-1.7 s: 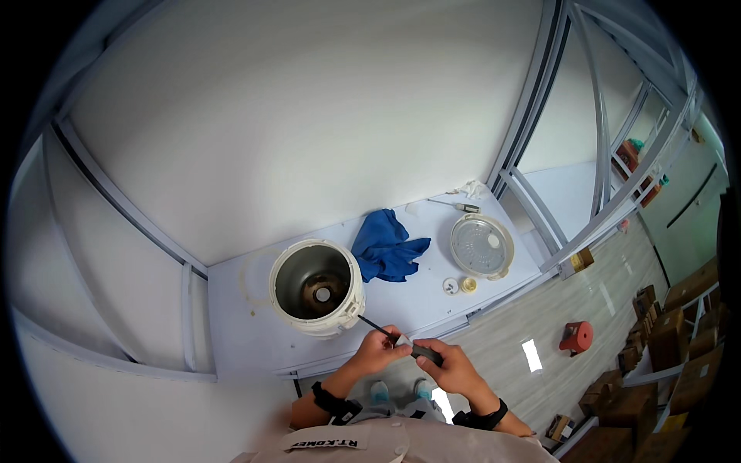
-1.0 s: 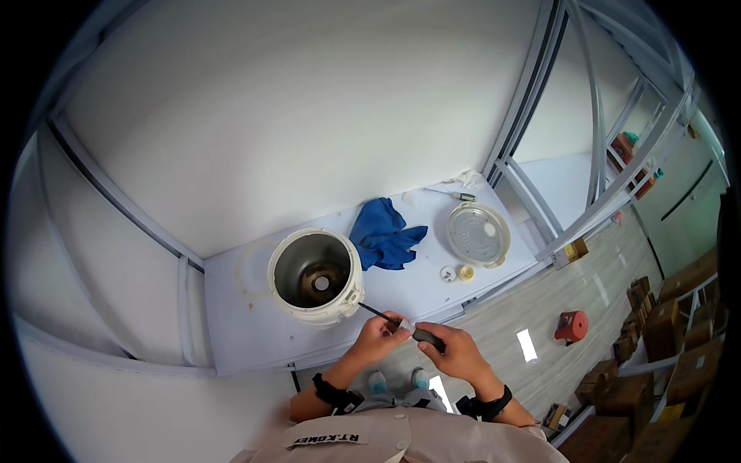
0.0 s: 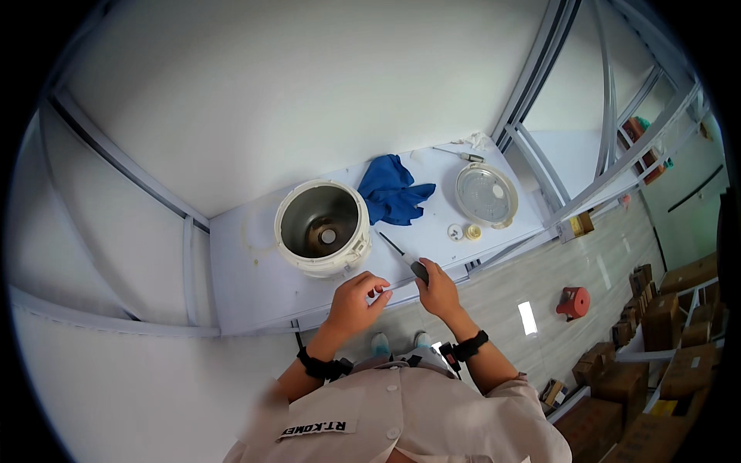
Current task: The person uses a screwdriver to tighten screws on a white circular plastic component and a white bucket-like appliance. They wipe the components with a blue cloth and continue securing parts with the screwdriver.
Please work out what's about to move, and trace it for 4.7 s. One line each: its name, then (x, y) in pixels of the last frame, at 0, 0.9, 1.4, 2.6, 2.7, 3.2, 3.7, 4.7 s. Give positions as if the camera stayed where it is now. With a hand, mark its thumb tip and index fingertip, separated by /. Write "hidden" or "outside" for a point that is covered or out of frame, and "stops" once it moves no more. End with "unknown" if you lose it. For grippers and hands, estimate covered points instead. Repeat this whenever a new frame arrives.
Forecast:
gray-handled screwdriver with black shaft: (409, 259) (390, 241) (389, 243) (387, 251) stops
left hand: (388, 294)/(385, 286) (355, 299)/(353, 292) (355, 285)/(348, 274) (339, 286)/(327, 268) (336, 288)/(326, 269) (383, 270)/(381, 255) (453, 223)/(448, 216) (454, 212)/(446, 205)
right hand: (418, 281)/(422, 259) (401, 264)/(402, 246) (401, 263)/(405, 245) (373, 274)/(377, 249) (372, 273)/(376, 247) (409, 264)/(413, 241) (492, 230)/(495, 217) (489, 206)/(491, 200)

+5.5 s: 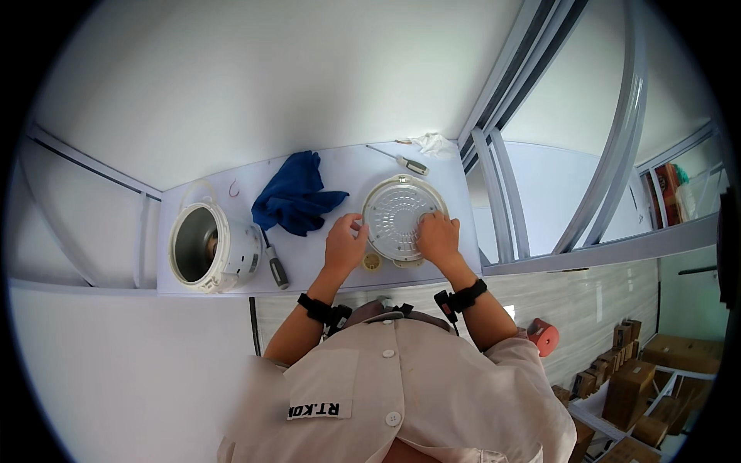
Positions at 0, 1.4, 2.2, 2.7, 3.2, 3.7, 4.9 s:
round metal inner lid with hole: (403, 218) (355, 219) (211, 241) (206, 244) (205, 244) (205, 244) (195, 247)
left hand: (365, 227)/(359, 217) (318, 243)/(308, 226) (189, 264)/(182, 251) (189, 267)/(180, 251) (190, 268)/(182, 252) (192, 269)/(182, 253) (186, 268)/(179, 256)
right hand: (423, 232)/(424, 227) (384, 217)/(385, 214) (246, 233)/(242, 229) (234, 230)/(236, 229) (235, 233)/(234, 229) (233, 235)/(233, 231) (222, 227)/(221, 226)

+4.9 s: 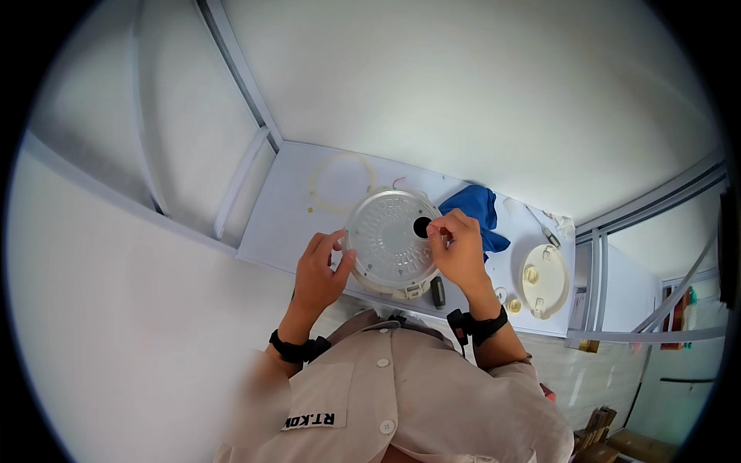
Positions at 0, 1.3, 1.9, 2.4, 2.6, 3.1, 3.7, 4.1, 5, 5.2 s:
gray-handled screwdriver with black shaft: (437, 279) (441, 271) (512, 276) (513, 284) (498, 285) (472, 275) (448, 294) (442, 295) (459, 301) (472, 298)
left hand: (351, 253)/(345, 235) (458, 293)/(461, 290) (478, 292)/(481, 286) (406, 276)/(404, 267) (395, 267)/(390, 262) (391, 265)/(390, 263) (381, 256)/(382, 248) (367, 259)/(374, 249) (387, 273)/(393, 268) (398, 279)/(405, 273)
right hand: (431, 231)/(433, 230) (443, 291)/(447, 270) (519, 301)/(521, 283) (521, 306)/(524, 289) (509, 306)/(512, 289) (485, 302)/(490, 285) (471, 313)/(476, 301) (470, 311)/(472, 301) (488, 316)/(495, 306) (501, 314)/(519, 297)

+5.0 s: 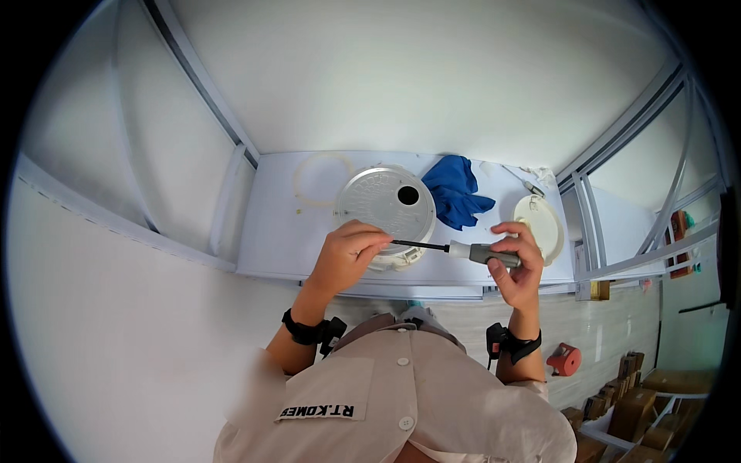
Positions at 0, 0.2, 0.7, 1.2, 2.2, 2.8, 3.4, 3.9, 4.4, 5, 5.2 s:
gray-handled screwdriver with black shaft: (459, 250) (470, 244) (476, 238) (469, 239) (478, 233) (480, 235) (456, 233) (446, 231) (443, 230) (437, 223) (437, 227)
left hand: (384, 244)/(388, 237) (396, 248)/(401, 240) (400, 247)/(401, 236) (412, 251)/(414, 243) (399, 242)/(396, 235) (406, 252)/(405, 242) (409, 252)/(414, 237) (411, 252)/(410, 241) stops
right hand: (491, 261)/(494, 248) (503, 254)/(515, 233) (517, 231)/(522, 220) (506, 229)/(517, 216) (527, 230)/(529, 218) (524, 241)/(530, 218) (481, 240)/(493, 208) (462, 241)/(468, 203) (452, 242)/(461, 196) (439, 231)/(453, 170) (443, 238)/(439, 180)

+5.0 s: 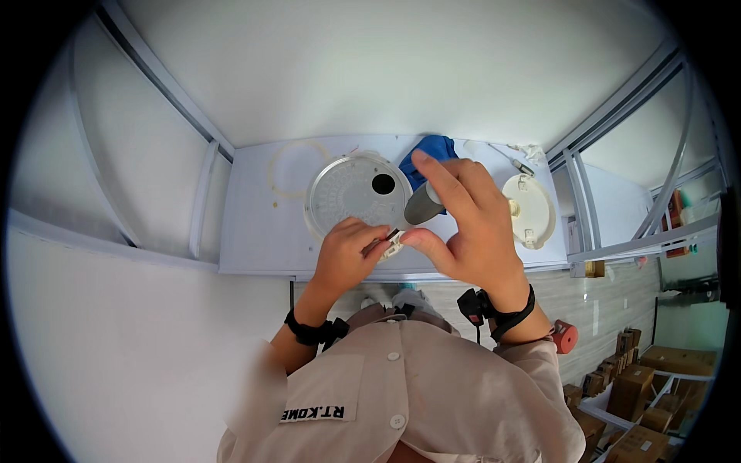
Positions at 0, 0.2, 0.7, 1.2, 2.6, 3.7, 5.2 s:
gray-handled screwdriver with black shaft: (405, 221) (406, 225) (420, 218) (425, 219) (393, 224) stops
right hand: (409, 229)/(421, 160) (415, 235)/(405, 172) (406, 226)/(414, 153) (399, 222)/(424, 167) (390, 221)/(427, 157) (414, 217)/(435, 164) (401, 211)/(433, 171)

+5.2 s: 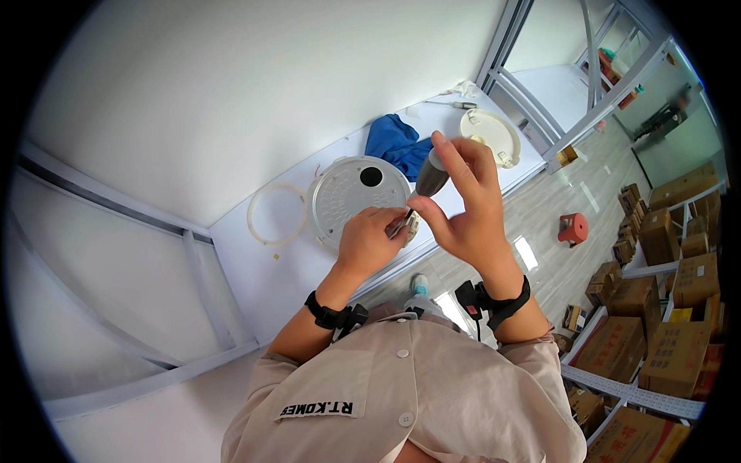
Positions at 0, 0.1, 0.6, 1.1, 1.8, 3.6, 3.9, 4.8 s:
gray-handled screwdriver with black shaft: (419, 197) (417, 201) (415, 199) (419, 197) (419, 196) (411, 231) (403, 238) (473, 246)
left hand: (405, 229)/(405, 215) (405, 229)/(404, 215) (405, 229)/(404, 214) (404, 229)/(403, 215) (403, 230)/(404, 216) (349, 246)/(362, 237) (337, 242)/(351, 232) (374, 226)/(373, 224)
right hand: (413, 188)/(431, 138) (405, 199)/(421, 145) (414, 193)/(420, 151) (407, 190)/(439, 146) (401, 193)/(430, 137) (399, 238)/(391, 216) (390, 246)/(385, 222) (441, 243)/(446, 218)

